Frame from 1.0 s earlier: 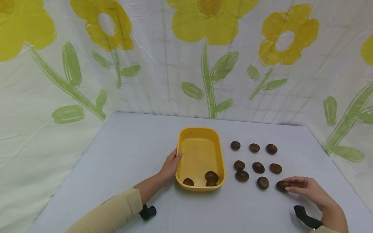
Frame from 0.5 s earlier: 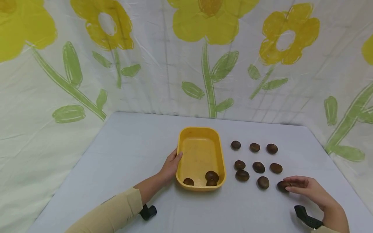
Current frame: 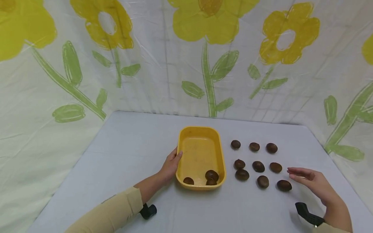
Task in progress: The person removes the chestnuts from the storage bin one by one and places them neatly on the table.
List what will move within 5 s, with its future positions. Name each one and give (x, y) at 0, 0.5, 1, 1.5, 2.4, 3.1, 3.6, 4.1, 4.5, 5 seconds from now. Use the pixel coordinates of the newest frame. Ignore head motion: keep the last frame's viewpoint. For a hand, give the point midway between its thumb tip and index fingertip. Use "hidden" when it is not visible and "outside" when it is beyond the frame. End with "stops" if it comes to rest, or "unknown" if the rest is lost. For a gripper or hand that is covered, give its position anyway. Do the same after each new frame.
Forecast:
brown chestnut: (188, 181) (188, 181) (188, 181) (188, 181) (188, 181) (188, 181) (190, 181) (197, 172) (204, 162) (228, 169)
right hand: (287, 173) (259, 152) (230, 146) (199, 149) (183, 171) (186, 184) (190, 187) (191, 173) (201, 163) (226, 169)

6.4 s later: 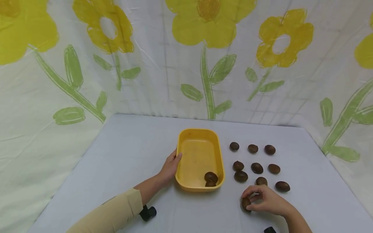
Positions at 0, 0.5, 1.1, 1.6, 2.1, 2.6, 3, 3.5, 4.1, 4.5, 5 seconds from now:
right hand: (242, 203) (241, 201) (242, 203) (243, 203) (245, 190) (235, 176) (224, 166) (203, 160) (192, 159) (197, 169) (203, 177)

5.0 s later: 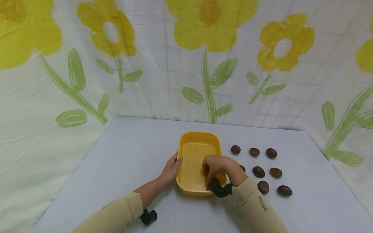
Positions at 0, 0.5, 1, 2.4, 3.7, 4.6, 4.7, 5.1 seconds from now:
brown chestnut: (212, 179) (212, 178) (212, 177) (261, 181) (270, 211) stops
right hand: (204, 180) (207, 181) (206, 177) (256, 181) (264, 210) (254, 178) (251, 174) (232, 162)

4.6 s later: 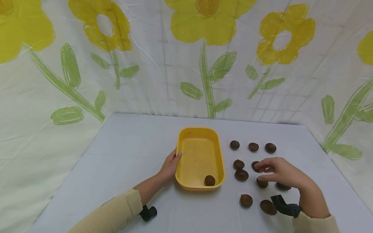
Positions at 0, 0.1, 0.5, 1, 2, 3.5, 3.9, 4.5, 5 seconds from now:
brown chestnut: (210, 181) (210, 181) (210, 181) (210, 181) (210, 181) (218, 170) (239, 167) (276, 185) (290, 204)
right hand: (253, 174) (250, 170) (231, 158) (212, 153) (196, 167) (213, 171) (235, 168) (273, 184) (287, 203)

